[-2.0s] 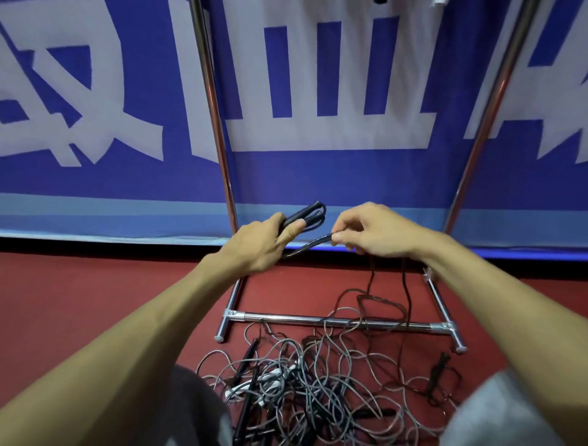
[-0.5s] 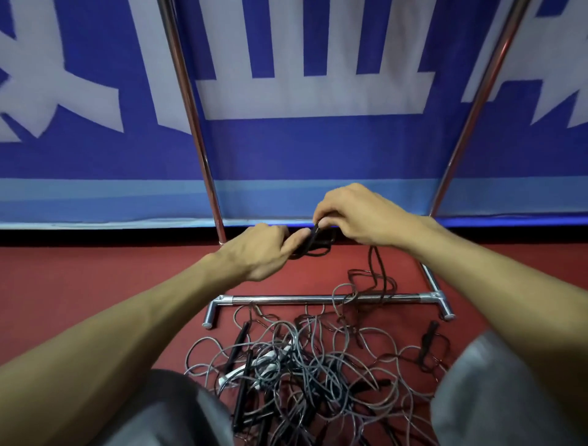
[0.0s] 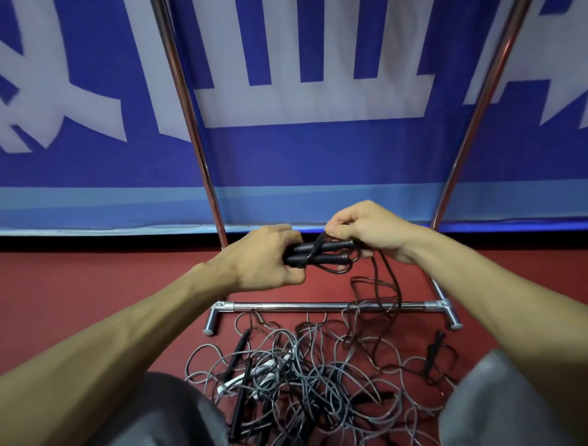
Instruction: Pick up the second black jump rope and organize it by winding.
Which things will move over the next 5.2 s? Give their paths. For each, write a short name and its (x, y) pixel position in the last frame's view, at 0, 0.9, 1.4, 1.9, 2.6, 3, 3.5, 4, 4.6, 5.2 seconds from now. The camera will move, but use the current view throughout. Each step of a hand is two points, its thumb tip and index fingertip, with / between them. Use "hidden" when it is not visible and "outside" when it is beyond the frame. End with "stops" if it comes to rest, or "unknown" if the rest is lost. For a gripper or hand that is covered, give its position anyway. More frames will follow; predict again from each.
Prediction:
black jump rope: (317, 253) (290, 204) (297, 258) (322, 256) (305, 220) (294, 231) (303, 264) (330, 242) (284, 194) (297, 255)
left hand: (300, 269)/(288, 261) (280, 220)/(293, 191) (293, 269)/(277, 261) (334, 284)/(307, 269) (303, 238)/(311, 202) (288, 243)/(285, 233) (295, 281)/(298, 257) (343, 262)/(329, 258) (283, 203)/(286, 212) (286, 263)/(287, 243)
right hand: (322, 230)/(328, 241) (303, 247)/(304, 248) (330, 253)/(315, 257) (326, 218)/(323, 222) (322, 255)/(324, 265) (330, 270)/(326, 273) (315, 253)/(314, 260) (327, 224)/(331, 225) (326, 260)/(325, 264) (322, 245)/(318, 255)

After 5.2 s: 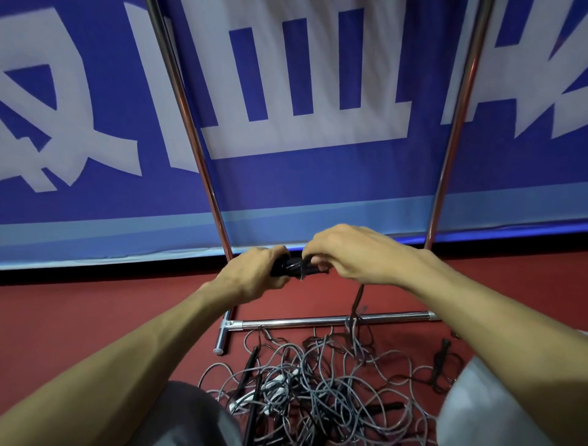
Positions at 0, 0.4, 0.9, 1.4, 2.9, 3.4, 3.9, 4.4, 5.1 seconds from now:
black jump rope: (296, 267) (317, 275) (297, 228) (281, 226) (283, 225) (259, 240) (313, 285) (317, 257) (290, 228)
left hand: (287, 276)/(287, 257) (329, 295)/(324, 276) (298, 237)/(300, 234) (282, 235)/(279, 224) (283, 223)/(290, 224) (267, 246)/(256, 236) (312, 300)/(317, 274) (319, 282)/(312, 263) (297, 226)/(299, 211)
right hand: (317, 255)/(314, 264) (319, 241)/(330, 240) (307, 237)/(310, 265) (336, 266)/(332, 270) (328, 284)/(321, 288) (316, 260)/(308, 267) (318, 243)/(316, 250) (321, 237)/(338, 249) (316, 259)/(336, 273)

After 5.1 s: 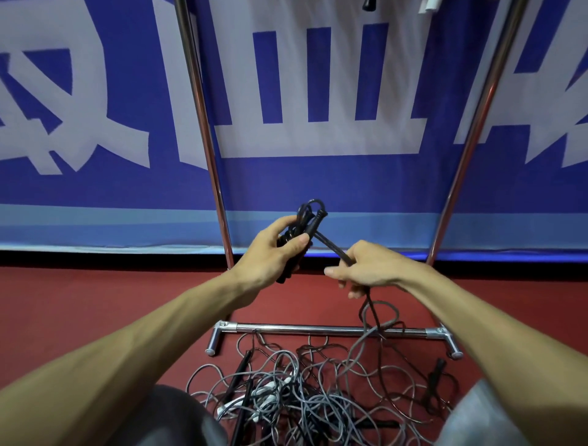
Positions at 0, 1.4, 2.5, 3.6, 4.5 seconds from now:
black jump rope: (299, 235) (319, 297) (260, 239) (268, 236) (287, 233)
gray jump rope: (369, 329) (370, 332) (336, 313) (352, 308) (331, 338)
left hand: (307, 233)/(310, 218) (339, 315)/(322, 308) (258, 227)/(268, 232) (269, 238)/(276, 241) (294, 235)/(294, 226)
right hand: (322, 268)/(341, 284) (325, 253)/(326, 263) (312, 283)/(311, 266) (338, 279)/(348, 279) (317, 284)/(314, 282)

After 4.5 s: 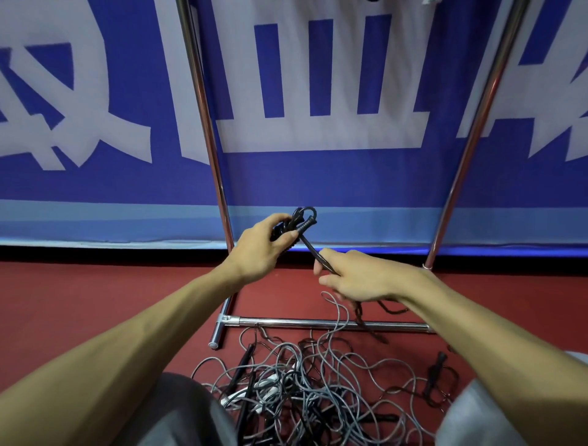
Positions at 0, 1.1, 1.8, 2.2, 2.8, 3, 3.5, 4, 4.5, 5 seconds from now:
black jump rope: (289, 227) (319, 255) (263, 232) (304, 279) (322, 274) (309, 255) (282, 238) (266, 227) (309, 284) (322, 289)
left hand: (296, 229)/(296, 220) (325, 266)/(327, 265) (274, 236)/(270, 225) (308, 296)/(306, 277) (335, 286)/(338, 282) (317, 256)/(322, 216) (292, 208)/(300, 207) (276, 211)/(277, 212) (315, 302)/(308, 279) (331, 296)/(339, 294)
right hand: (319, 277)/(316, 275) (332, 241)/(333, 253) (307, 298)/(307, 279) (318, 260)/(313, 276) (327, 238)/(334, 246) (328, 239)/(335, 259) (313, 266)/(336, 277) (314, 281)/(318, 284) (317, 267)/(308, 274) (321, 244)/(316, 249)

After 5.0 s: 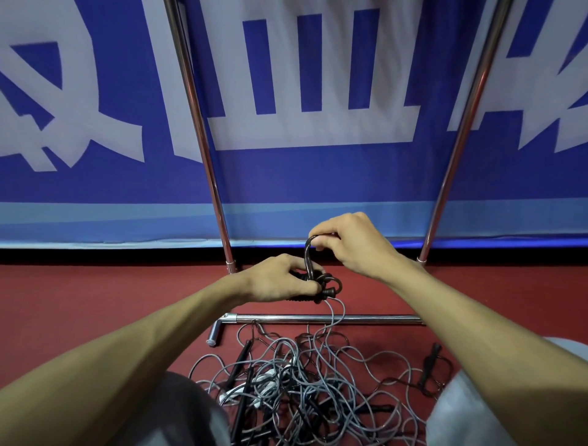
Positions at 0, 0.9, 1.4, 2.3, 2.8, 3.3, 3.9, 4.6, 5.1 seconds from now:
black jump rope: (314, 283) (288, 242) (283, 244) (286, 235) (295, 233) (300, 230) (302, 234) (313, 167) (339, 43)
left hand: (323, 289)/(331, 288) (295, 216)/(309, 219) (290, 217)/(306, 229) (290, 201)/(307, 210) (304, 206)/(305, 205) (316, 235)/(319, 215) (310, 239)/(316, 225) (316, 111)/(334, 124) outside
right hand: (313, 238)/(308, 244) (314, 229)/(310, 247) (335, 199)/(319, 192) (328, 191)/(336, 178) (320, 205)/(322, 197) (325, 214)/(335, 212) (323, 210)/(329, 218) (321, 75)/(326, 87) outside

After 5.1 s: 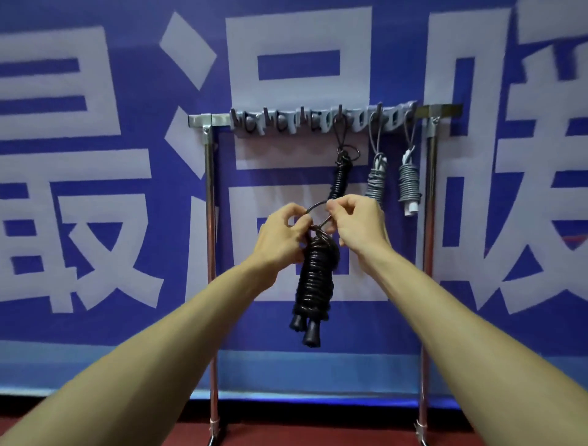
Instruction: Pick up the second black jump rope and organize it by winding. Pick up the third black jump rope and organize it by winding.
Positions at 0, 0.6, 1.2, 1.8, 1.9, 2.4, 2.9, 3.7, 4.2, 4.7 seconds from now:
black jump rope: (315, 280) (301, 168) (307, 177) (306, 170) (306, 170) (306, 170) (306, 170) (306, 170) (306, 170) hidden
black jump rope: outside outside outside outside outside outside outside (401, 443) (295, 381) (258, 385)
left hand: (308, 216)/(313, 223) (296, 106)/(300, 116) (295, 133)/(300, 136) (301, 266)/(312, 263) (307, 311)/(317, 309) outside outside outside (284, 371)/(277, 353) (253, 362)/(251, 376)
right hand: (329, 199)/(324, 211) (307, 97)/(310, 105) (307, 119)/(304, 118) (323, 261)/(318, 258) (325, 302)/(323, 298) outside outside outside/(397, 427) (297, 386)/(301, 374) (276, 407)/(282, 414)

